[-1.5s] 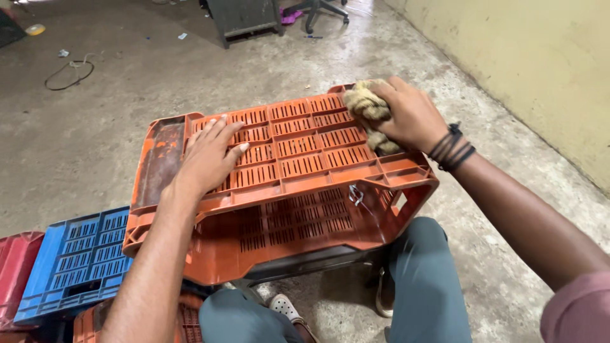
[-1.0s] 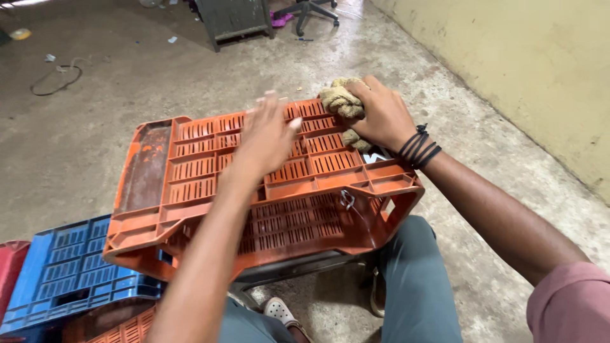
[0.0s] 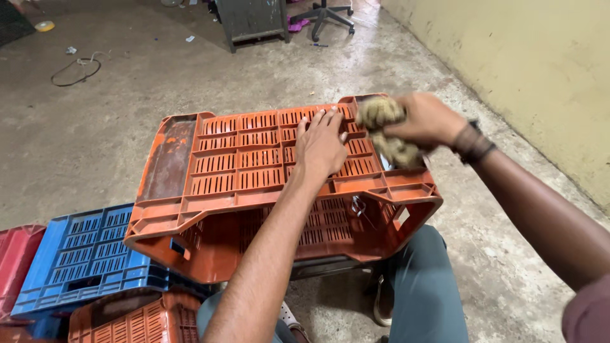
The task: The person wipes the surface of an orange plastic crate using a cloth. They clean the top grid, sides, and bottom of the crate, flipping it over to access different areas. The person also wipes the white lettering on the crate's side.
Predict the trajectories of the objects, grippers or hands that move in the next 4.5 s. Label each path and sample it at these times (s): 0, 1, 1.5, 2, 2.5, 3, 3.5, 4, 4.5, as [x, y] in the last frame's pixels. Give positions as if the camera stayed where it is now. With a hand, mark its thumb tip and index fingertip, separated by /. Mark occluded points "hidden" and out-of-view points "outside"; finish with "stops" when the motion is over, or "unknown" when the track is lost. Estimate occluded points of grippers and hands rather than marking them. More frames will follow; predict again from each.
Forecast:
orange plastic crate: [283, 183] [283, 185] [283, 184] [281, 185] [289, 190] [302, 186] [303, 186] [295, 188] [288, 187]
beige cleaning cloth: [386, 126] [376, 143] [344, 132] [316, 161] [348, 183] [259, 184] [283, 181] [273, 163] [308, 163]
left hand: [340, 136]/[337, 114] [332, 148]/[336, 116] [332, 145]/[333, 113] [319, 135]/[329, 118] [178, 130]/[178, 118] [170, 176]/[162, 154] [153, 181]/[151, 157] [228, 171]/[237, 145] [216, 164]/[218, 153]
right hand: [386, 132]/[389, 115] [380, 161]/[371, 129] [341, 144]/[340, 117] [333, 176]/[310, 149] [372, 203]/[342, 174] [245, 205]/[207, 183] [299, 201]/[268, 170] [271, 173]/[260, 154] [316, 183]/[305, 149]

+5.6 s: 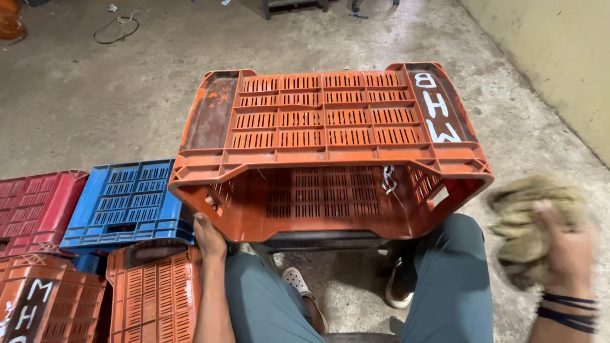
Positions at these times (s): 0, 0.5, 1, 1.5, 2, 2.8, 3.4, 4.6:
orange plastic crate: [329, 154] [319, 130] [335, 161] [343, 166] [338, 145] [338, 157] [345, 154] [349, 159]
beige cleaning cloth: [529, 227] [481, 200] [488, 183] [475, 222] [499, 125] [468, 66] [267, 104] [266, 127]
left hand: [198, 220]/[210, 199] [186, 130]/[194, 159] [206, 147]/[215, 161] [216, 234]/[228, 215] [187, 111]/[187, 143] [199, 63]/[216, 71] [143, 55]/[219, 60] [225, 54]/[252, 93]
right hand: [517, 211]/[516, 201] [490, 175]/[475, 169] [511, 172]/[484, 158] [500, 193]/[481, 182] [505, 78]/[479, 93] [476, 25]/[459, 27] [222, 118]/[206, 100] [222, 146]/[212, 137]

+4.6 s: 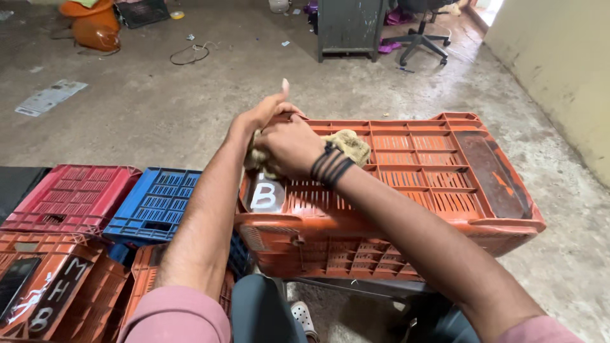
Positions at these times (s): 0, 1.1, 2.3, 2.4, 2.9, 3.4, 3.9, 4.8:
beige cleaning cloth: [310, 152] [329, 179] [394, 180] [420, 165] [357, 177] [334, 163] [361, 148] [372, 161]
left hand: [284, 84]/[300, 119] [266, 76]/[297, 99] [307, 114]/[303, 110] [305, 118]/[301, 114] [299, 115]/[297, 116] [301, 117]/[298, 116] [298, 119]/[298, 114] [303, 119]/[298, 118]
right hand: [268, 163]/[261, 153] [250, 218]/[274, 198] [386, 211]/[389, 173] [408, 180]/[419, 146] [315, 216]/[286, 198] [305, 161]/[294, 144] [317, 129]/[310, 114] [321, 164]/[315, 150]

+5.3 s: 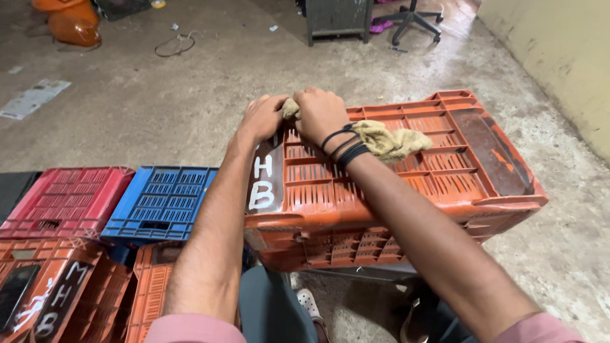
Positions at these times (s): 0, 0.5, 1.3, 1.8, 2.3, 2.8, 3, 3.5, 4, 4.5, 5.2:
orange plastic crate: [386, 179] [387, 178] [379, 181] [375, 181] [378, 182] [373, 185] [372, 185] [365, 183] stops
beige cleaning cloth: [367, 136] [369, 168] [386, 165] [382, 149] [381, 170] [372, 155] [381, 170] [398, 172] [389, 175] [393, 164] [409, 191]
left hand: [288, 105]/[291, 102] [294, 104]/[295, 105] [321, 142]/[324, 106] [332, 159]/[326, 131] [332, 162]/[336, 131] [329, 162]/[345, 144] [330, 164]/[340, 139] [324, 162]/[348, 143] stops
right hand: [301, 115]/[298, 102] [312, 185]/[304, 172] [353, 154]/[344, 135] [342, 125]/[341, 116] [364, 152]/[356, 139] [347, 121]/[344, 107] [361, 146]/[358, 130] [379, 147]/[384, 127] [371, 147]/[367, 130] [375, 129]/[379, 113] [407, 170]/[395, 153]

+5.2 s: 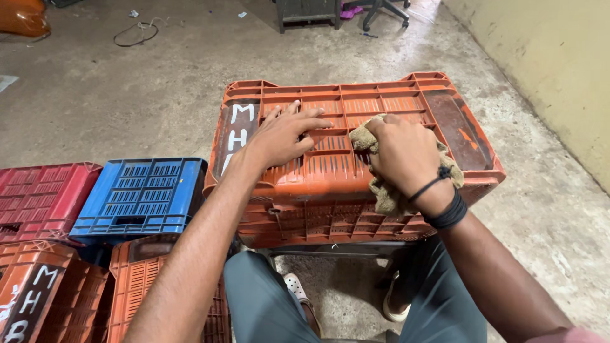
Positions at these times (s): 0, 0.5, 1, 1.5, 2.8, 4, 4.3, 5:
beige cleaning cloth: [386, 167] [381, 139] [381, 144] [392, 168] [424, 109] [444, 117] [441, 119] [460, 200]
right hand: [383, 146]/[371, 131] [365, 100]/[358, 92] [376, 116]/[366, 100] [388, 149]/[377, 124] [412, 83]/[402, 74] [371, 118]/[360, 102] [382, 122]/[367, 109] [387, 192]/[376, 164]

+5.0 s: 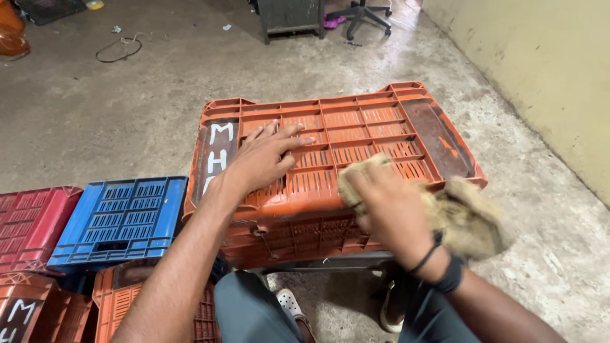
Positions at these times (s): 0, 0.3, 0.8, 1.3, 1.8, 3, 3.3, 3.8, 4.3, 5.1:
orange plastic crate: [329, 175] [330, 175] [329, 172] [325, 174] [326, 176] [326, 175] [325, 175] [319, 169] [314, 171] [320, 170]
beige cleaning cloth: [438, 212] [365, 224] [315, 215] [485, 202] [463, 159] [451, 137] [445, 139] [471, 185] [451, 168] [449, 171]
left hand: [288, 157]/[308, 139] [287, 158]/[305, 139] [287, 155]/[307, 136] [289, 155]/[307, 137] [286, 159]/[308, 138] [286, 157]/[306, 141] [287, 158]/[304, 141] [311, 144]/[320, 130] [406, 131]/[400, 102] [431, 134]/[399, 100]
right hand: [367, 205]/[354, 179] [385, 197]/[370, 167] [316, 228]/[303, 193] [476, 164]/[468, 141] [428, 114]/[423, 97] [429, 103]/[423, 88] [442, 137]/[422, 118] [451, 146]/[436, 123] [424, 127]/[411, 110] [416, 99]/[413, 82]

